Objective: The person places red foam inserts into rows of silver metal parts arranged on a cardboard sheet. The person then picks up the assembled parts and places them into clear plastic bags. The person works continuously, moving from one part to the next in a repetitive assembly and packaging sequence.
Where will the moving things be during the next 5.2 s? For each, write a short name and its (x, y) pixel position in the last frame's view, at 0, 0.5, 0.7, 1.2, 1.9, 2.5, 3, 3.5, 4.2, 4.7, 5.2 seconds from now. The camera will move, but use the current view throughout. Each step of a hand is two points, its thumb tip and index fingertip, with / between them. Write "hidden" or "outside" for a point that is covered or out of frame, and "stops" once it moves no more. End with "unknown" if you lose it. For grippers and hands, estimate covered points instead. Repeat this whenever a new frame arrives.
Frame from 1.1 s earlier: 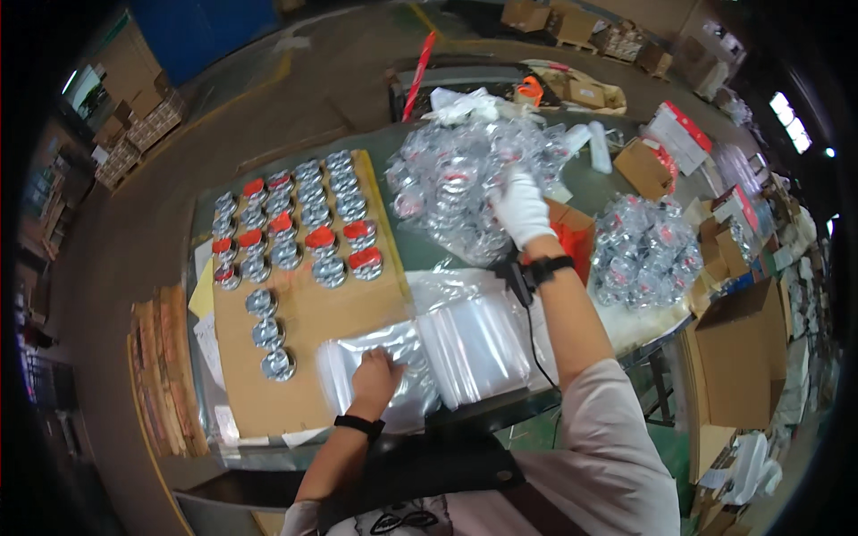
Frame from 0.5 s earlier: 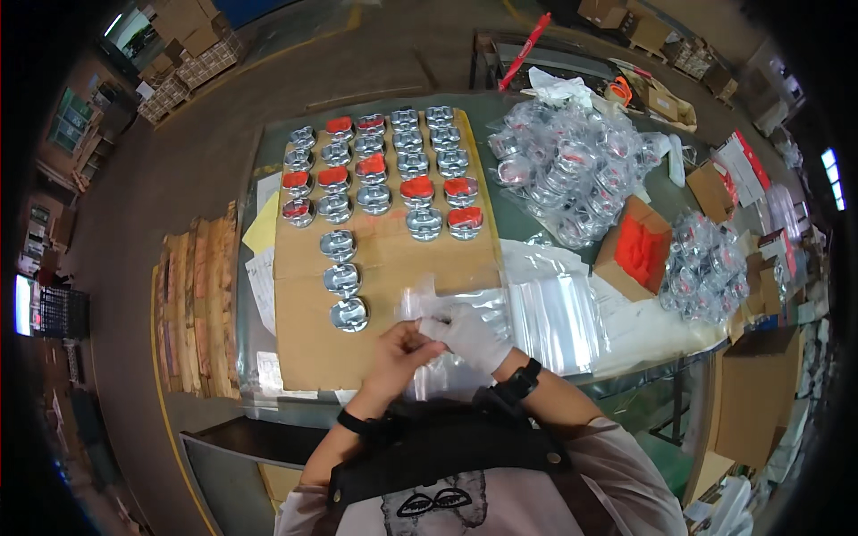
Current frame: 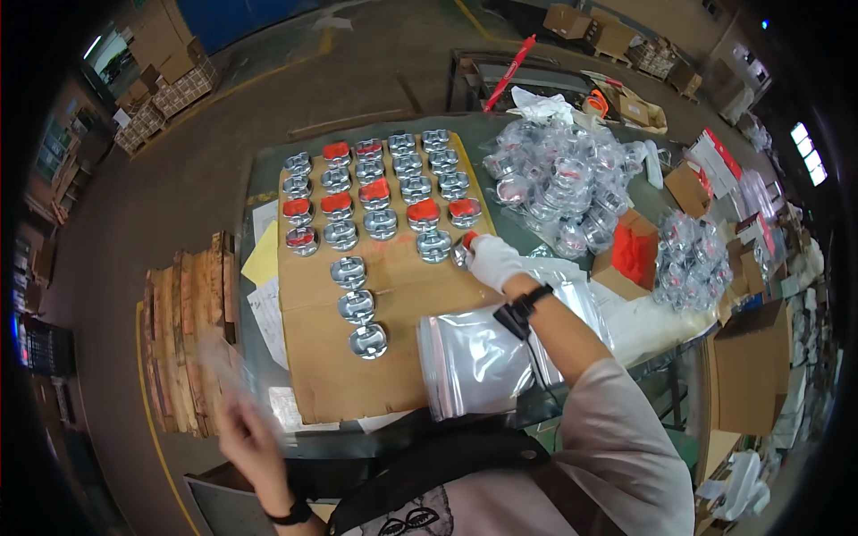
silver piston with red insert: (465, 249) (365, 400) (334, 384) (333, 390) (523, 298) hidden hidden hidden hidden hidden hidden
silver piston with red insert: (464, 212) (464, 212) (464, 212) (464, 212) (464, 212) (464, 212) (464, 212) (428, 255) (322, 390) (331, 387) (311, 403)
clear plastic bag: (231, 375) (344, 377) (338, 377) (343, 384) (512, 296) hidden hidden hidden hidden hidden hidden
clear plastic bag: hidden hidden hidden hidden (482, 357) (492, 350) (334, 352) (329, 362) (318, 393) (325, 391) (309, 403)
left hand: (248, 405)/(244, 392) (347, 392)/(349, 380) (343, 409)/(353, 399) (343, 407)/(339, 403) (348, 381)/(349, 371) (480, 351)/(474, 346) (308, 373)/(309, 366) (349, 373)/(349, 371) (307, 399)/(317, 385) (344, 402)/(339, 398) (310, 410)/(300, 396)
right hand: (467, 256)/(471, 254) (366, 404)/(368, 396) (341, 392)/(333, 384) (341, 404)/(337, 390) (507, 308)/(499, 299) (505, 340)/(505, 328) (446, 257)/(446, 260) (436, 275)/(445, 270) (341, 403)/(330, 388) (352, 393)/(335, 388) (328, 397)/(335, 394)

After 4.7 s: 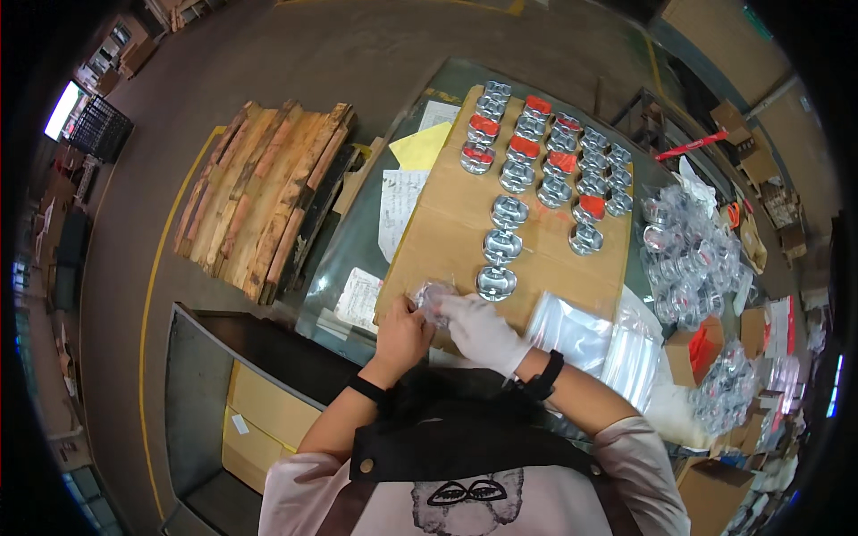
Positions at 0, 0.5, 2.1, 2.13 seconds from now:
silver piston with red insert: (433, 301) (399, 304) hidden hidden
clear plastic bag: (432, 301) (403, 304) hidden hidden
clear plastic bag: hidden (564, 335) (351, 252) (358, 254)
left hand: (430, 323)/(426, 316) (394, 311)/(391, 292) (340, 276)/(336, 261) (341, 271)/(335, 255)
right hand: (451, 319)/(438, 305) (421, 309)/(425, 310) (583, 212)/(584, 213) (582, 211)/(583, 212)

